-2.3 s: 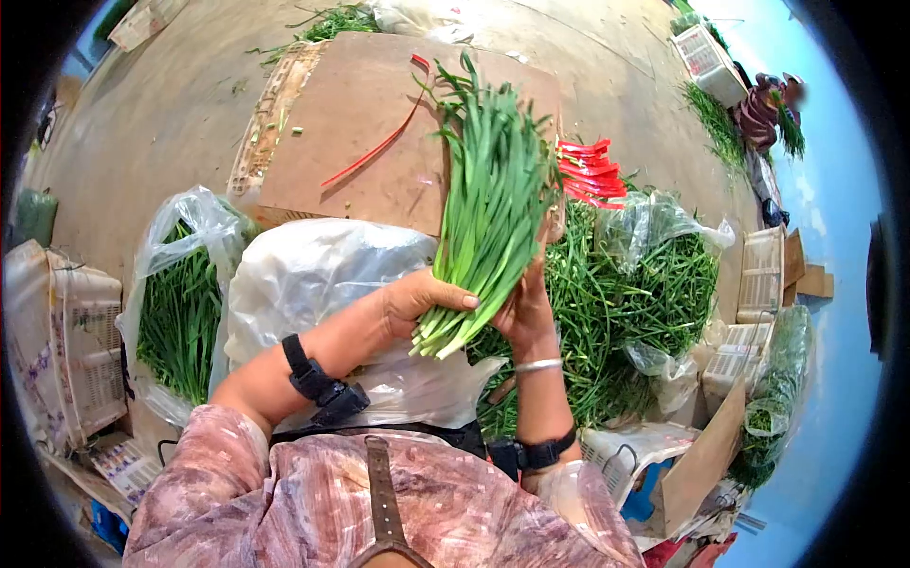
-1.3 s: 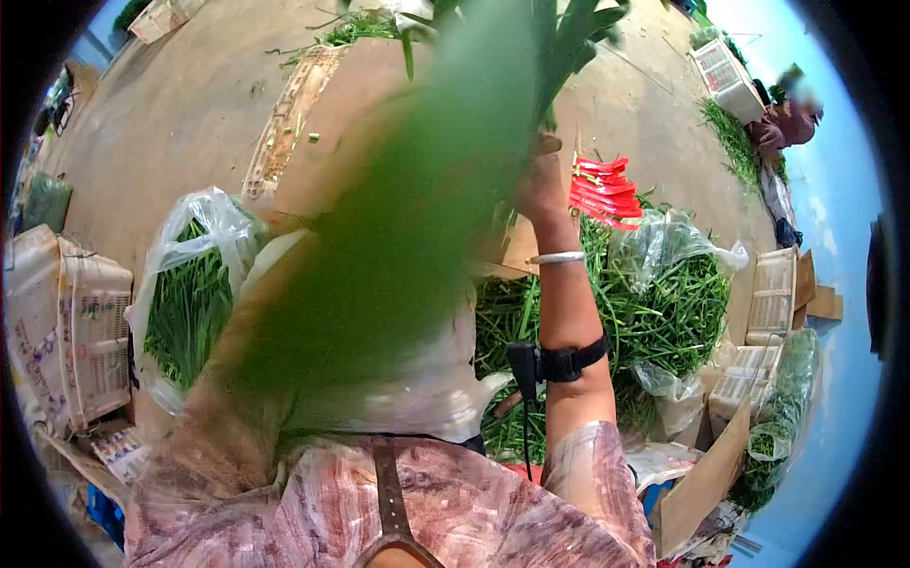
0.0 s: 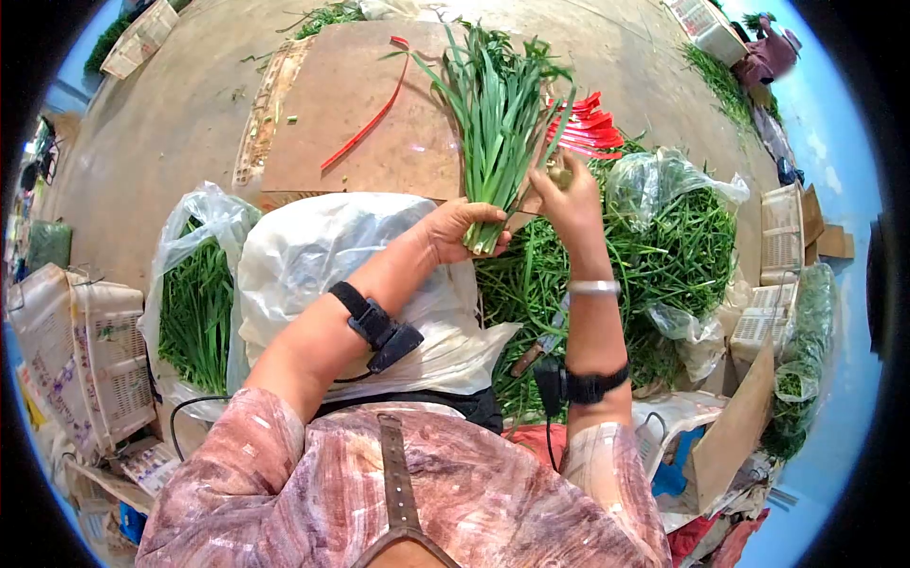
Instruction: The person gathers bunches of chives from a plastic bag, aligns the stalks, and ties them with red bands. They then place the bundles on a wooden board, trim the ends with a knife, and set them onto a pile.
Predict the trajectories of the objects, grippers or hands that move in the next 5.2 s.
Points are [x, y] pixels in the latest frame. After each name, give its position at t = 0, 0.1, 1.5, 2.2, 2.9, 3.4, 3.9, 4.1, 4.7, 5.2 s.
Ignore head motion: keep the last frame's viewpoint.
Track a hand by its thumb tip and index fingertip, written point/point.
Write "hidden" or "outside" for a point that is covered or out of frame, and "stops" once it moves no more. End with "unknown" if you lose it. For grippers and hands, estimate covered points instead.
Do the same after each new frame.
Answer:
bunch of green chives: [496, 139] [497, 137] [439, 284] [332, 288] [398, 79] [388, 102] [393, 97] [368, 103] [266, 177] [197, 249]
clear plastic bag of chives: [196, 301] [196, 301] [196, 301] [196, 301] [196, 301] [196, 301] [196, 301] [196, 301] [222, 306] [228, 308]
left hand: [498, 211]/[504, 209] [501, 211]/[506, 208] [398, 349]/[405, 361] [281, 308]/[317, 331] [416, 148]/[393, 121] [406, 70]/[399, 57] [411, 78]/[399, 69] [385, 76]/[375, 63] [225, 405]/[224, 425] [229, 419]/[230, 415]
right hand: [533, 169]/[543, 163] [529, 196]/[543, 189] [415, 404]/[385, 285] [368, 272]/[356, 258] [407, 93]/[411, 72] [432, 85]/[433, 81] [408, 108]/[408, 70] [395, 105]/[403, 68] [172, 311]/[152, 300] [228, 384]/[191, 383]

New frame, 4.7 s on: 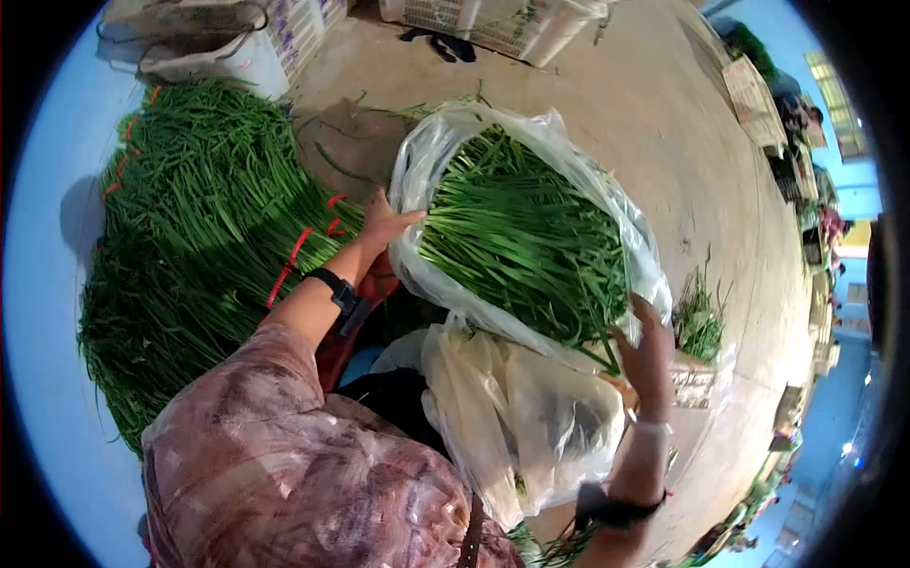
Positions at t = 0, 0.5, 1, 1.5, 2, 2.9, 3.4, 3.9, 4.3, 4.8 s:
bunch of green chives: [652, 480] [653, 445] stops
bunch of green chives: hidden hidden hidden [502, 258] [513, 234] [551, 237] [654, 297] [653, 511] [574, 564] [550, 559]
left hand: [413, 209]/[380, 188] [392, 208]/[395, 206] [389, 218]/[391, 214] [387, 218]/[388, 213] [445, 193]/[437, 191] [577, 244]/[540, 195] [508, 260]/[509, 233] [729, 389]/[759, 301] [597, 565]/[552, 566] [505, 566]/[507, 554]
right hand: [613, 327]/[634, 290] [449, 244]/[459, 172] [461, 232]/[461, 212] [457, 253]/[467, 215] [479, 228]/[487, 204] [550, 218]/[537, 201] [653, 275]/[676, 259] [711, 541]/[733, 508] outside/[640, 559] outside/[599, 556]

